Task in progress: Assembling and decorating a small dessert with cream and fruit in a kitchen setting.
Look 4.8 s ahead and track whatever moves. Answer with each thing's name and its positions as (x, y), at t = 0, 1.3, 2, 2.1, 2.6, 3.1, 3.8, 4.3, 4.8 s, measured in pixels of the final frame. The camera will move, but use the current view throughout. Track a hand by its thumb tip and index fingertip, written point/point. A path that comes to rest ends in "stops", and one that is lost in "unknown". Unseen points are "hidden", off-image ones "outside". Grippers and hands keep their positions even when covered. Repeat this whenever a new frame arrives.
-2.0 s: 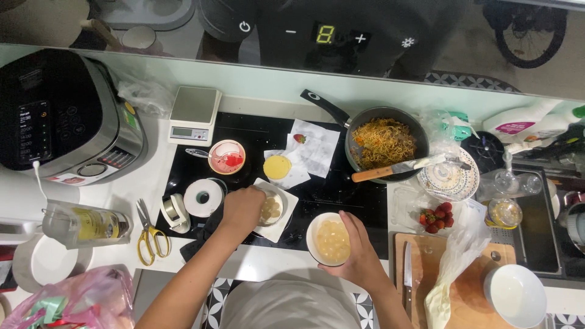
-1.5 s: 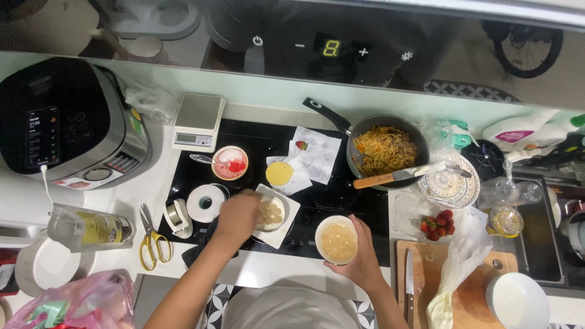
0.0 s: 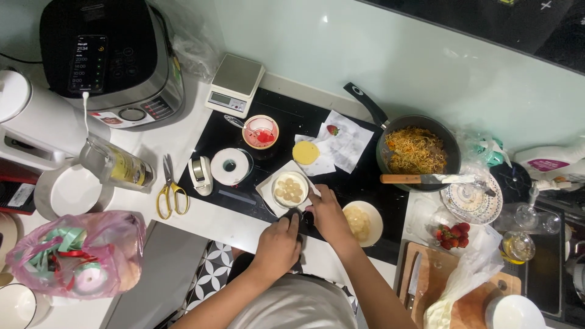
white bowl of pale fruit pieces: (362, 224) (357, 221) (347, 232) (345, 231) (341, 224) (351, 229) (356, 229) (361, 226) (358, 224)
black cloth: (267, 216) (267, 216) (267, 216) (267, 216) (267, 216) (267, 216) (267, 216) (267, 216) (232, 219)
left hand: (297, 245)/(296, 216) (286, 194)/(290, 187) (329, 228)/(338, 219) (329, 225)/(340, 216) (331, 236)/(332, 233) (281, 200)/(281, 195) (274, 198)/(277, 202) (242, 193)/(238, 193) (223, 217)/(224, 212)
right hand: (309, 209)/(309, 194) (338, 238)/(382, 210) (330, 250)/(367, 211) (330, 252)/(367, 212) (324, 245)/(360, 205) (336, 248)/(378, 212) (339, 248)/(381, 213) (342, 245)/(385, 214) (309, 157)/(311, 151)

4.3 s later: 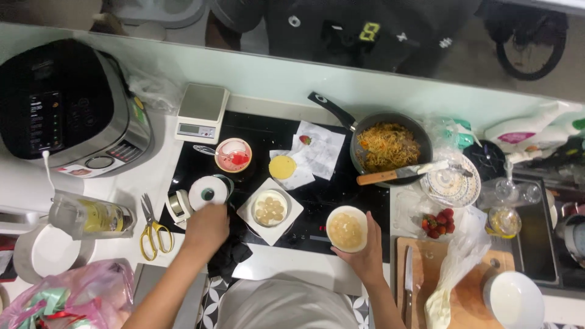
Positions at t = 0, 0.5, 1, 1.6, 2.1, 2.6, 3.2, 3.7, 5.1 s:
round yellow sponge slice: (282, 167) (282, 167) (272, 170) (280, 174) (289, 172) (289, 175) (266, 198) (260, 209) (257, 208)
black cloth: (230, 251) (215, 247) (213, 238) stops
left hand: (224, 218)/(221, 219) (211, 245)/(211, 239) (213, 210)/(210, 209) (273, 171)/(273, 164) (284, 176)/(279, 165) (288, 180)/(283, 173) (256, 200)/(256, 191) (249, 218)/(251, 205) (236, 232)/(245, 225)
right hand: (333, 251)/(368, 213) (286, 170)/(286, 163) (273, 174)/(275, 162) (291, 169)/(291, 164) (298, 172)/(298, 166) (298, 177)/(298, 168) (278, 195)/(281, 189) (268, 208)/(268, 201) (257, 233)/(263, 221)

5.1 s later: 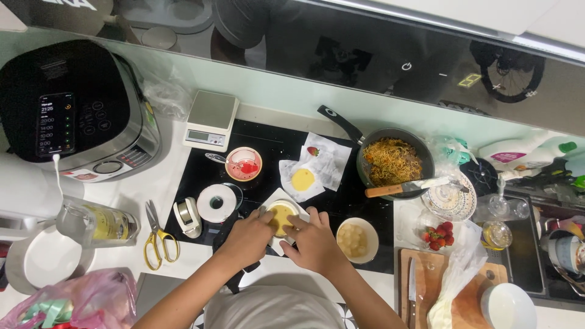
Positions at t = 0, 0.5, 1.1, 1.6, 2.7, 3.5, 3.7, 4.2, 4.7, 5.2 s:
clear piping bag of cream: (457, 277) (457, 277) (457, 277) (453, 283) (351, 167) (268, 162) (270, 163) (287, 165) (265, 159) (293, 164)
left hand: (258, 243)/(266, 236) (240, 224)/(244, 218) (232, 243)/(234, 228) (245, 229)/(241, 220) (320, 195)/(316, 211) (267, 179)/(276, 204) (271, 180)/(279, 204) (282, 189)/(286, 212) (274, 178)/(278, 204) (285, 196)/(284, 214)
right hand: (283, 245)/(287, 232) (279, 216)/(278, 214) (313, 225)/(314, 223) (432, 313)/(445, 308) (379, 127)/(359, 153) (293, 250)/(312, 219) (279, 249)/(311, 215) (279, 250)/(306, 210) (296, 238)/(300, 195) (299, 229)/(290, 191)

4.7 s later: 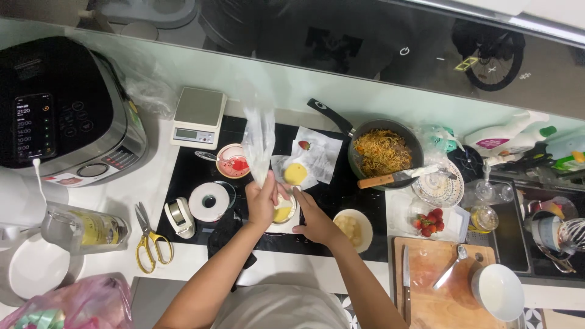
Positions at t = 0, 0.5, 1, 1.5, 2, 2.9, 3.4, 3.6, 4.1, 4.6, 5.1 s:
clear piping bag of cream: (260, 154) (287, 157) (251, 150) (293, 155) (224, 150) (255, 156) (243, 152) (259, 152) (229, 144) (254, 152) (218, 144)
left hand: (269, 172)/(275, 198) (281, 189)/(281, 208) (262, 168)/(266, 195) (289, 182)/(288, 195) (252, 169)/(259, 178) (272, 178)/(275, 198) (265, 171)/(271, 189) (275, 176)/(280, 191) (260, 166)/(266, 166) (273, 176)/(279, 196) (249, 165)/(255, 165)
right hand: (294, 231)/(296, 188) (296, 221)/(285, 185) (282, 230)/(306, 205) (270, 233)/(292, 196) (295, 222)/(293, 179) (287, 225)/(287, 192) (277, 234)/(295, 195) (274, 236)/(294, 196) (295, 220)/(286, 183) (263, 233)/(296, 202) (286, 223)/(288, 178)

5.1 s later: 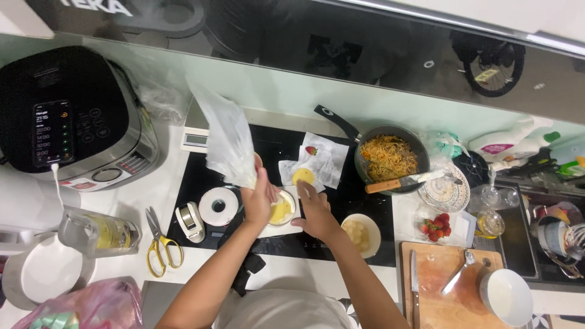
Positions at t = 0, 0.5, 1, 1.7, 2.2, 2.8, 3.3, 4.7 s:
small round cake on white square board: (281, 210) (278, 210) (281, 209) (281, 209) (290, 205) (308, 204) stops
clear piping bag of cream: (232, 149) (280, 157) (320, 157) (292, 144) (293, 140) (305, 145) (312, 144) (308, 149)
left hand: (260, 169)/(266, 170) (289, 187)/(293, 185) (314, 186)/(305, 190) (280, 166)/(281, 176) (283, 165)/(282, 187) (292, 175)/(288, 187) (294, 178)/(291, 191) (293, 183)/(291, 193)
right hand: (295, 227)/(297, 183) (295, 231)/(294, 191) (328, 121)/(304, 119) (342, 139)/(341, 144) (304, 227)/(307, 206) (292, 228)/(292, 206) (307, 229)/(311, 208) (308, 228)/(311, 208)

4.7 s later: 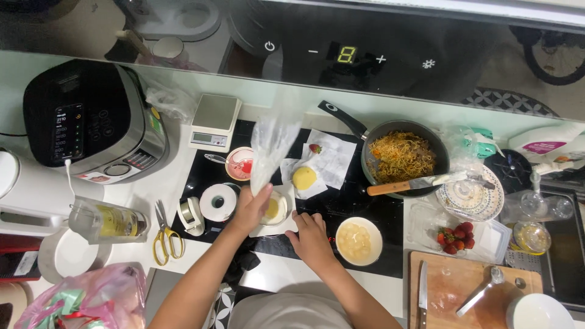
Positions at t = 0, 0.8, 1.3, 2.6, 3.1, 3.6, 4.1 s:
white bowl of pale fruit pieces: (358, 241) (358, 241) (358, 241) (346, 241) (316, 242) (333, 237) (334, 237)
clear piping bag of cream: (270, 154) (268, 145) (351, 177) (448, 279) stops
left hand: (269, 187)/(269, 198) (273, 177)/(273, 192) (334, 214)/(335, 208) (353, 241)/(354, 239) (326, 247)/(318, 240) (267, 200)/(265, 194) (263, 198)/(270, 194)
right hand: (288, 234)/(293, 213) (289, 230)/(291, 211) (327, 249)/(345, 212) (332, 265)/(367, 229) (307, 269)/(338, 222) (317, 261)/(356, 215) (318, 262)/(355, 216)

